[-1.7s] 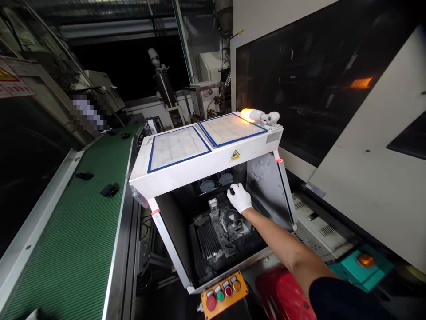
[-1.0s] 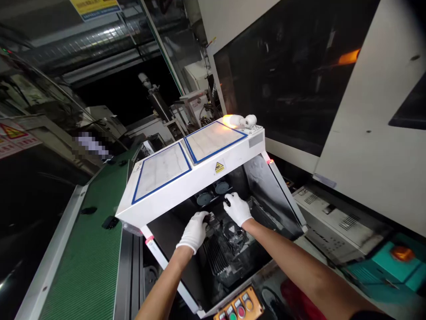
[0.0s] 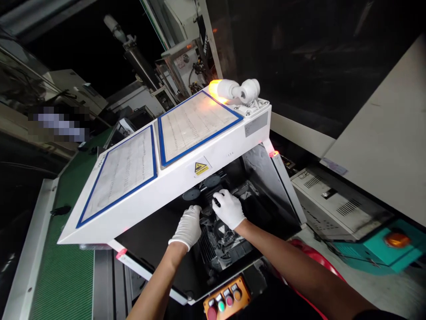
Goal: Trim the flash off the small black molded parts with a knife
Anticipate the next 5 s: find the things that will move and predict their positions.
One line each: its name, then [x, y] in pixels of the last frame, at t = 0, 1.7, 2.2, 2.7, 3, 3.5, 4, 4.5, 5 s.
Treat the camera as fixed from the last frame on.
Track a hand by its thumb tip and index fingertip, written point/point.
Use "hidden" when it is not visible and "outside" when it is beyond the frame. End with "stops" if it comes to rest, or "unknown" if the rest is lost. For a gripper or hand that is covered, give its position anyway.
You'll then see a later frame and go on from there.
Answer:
left hand: [196, 221]/[201, 212] outside unknown

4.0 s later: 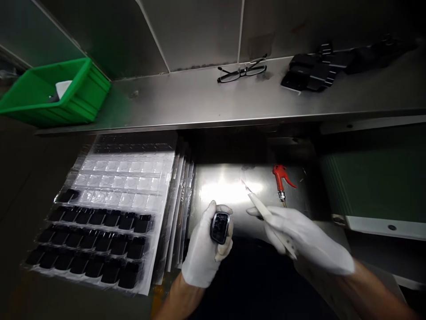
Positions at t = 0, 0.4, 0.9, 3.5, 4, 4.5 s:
white-handled trimming knife: [269, 219] [292, 282] [304, 293] [276, 266] [282, 266] [280, 269]
left hand: [215, 204]/[231, 215] [219, 209]/[230, 220] [221, 210]/[231, 223] [225, 213]/[223, 221] unknown
right hand: [262, 215]/[250, 221] [261, 273]/[241, 277] [259, 263]/[239, 276] [232, 249]/[247, 276] [243, 249]/[226, 255] [239, 246]/[231, 261]

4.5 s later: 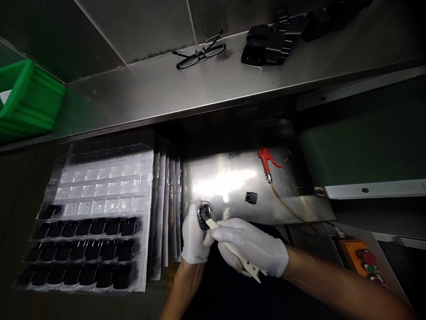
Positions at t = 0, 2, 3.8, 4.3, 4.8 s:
small black molded part: [204, 215] [205, 210] hidden hidden [214, 198]
white-handled trimming knife: [232, 248] hidden [248, 271] [248, 272] [268, 253]

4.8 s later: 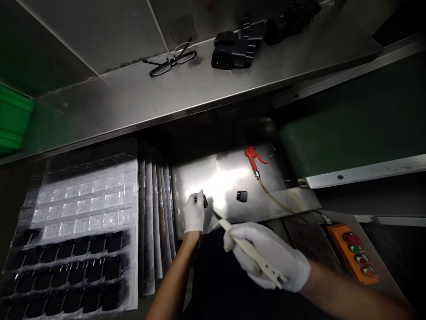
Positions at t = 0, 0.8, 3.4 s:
small black molded part: [202, 202] [216, 193] [209, 192]
small black molded part: [242, 196] [255, 187] [212, 158]
white-handled trimming knife: [250, 250] [305, 232] [238, 169]
left hand: [202, 193]/[203, 201] [250, 196]/[249, 187] [223, 181]/[221, 176]
right hand: [231, 231]/[227, 248] [295, 213]/[287, 222] [248, 164]/[249, 164]

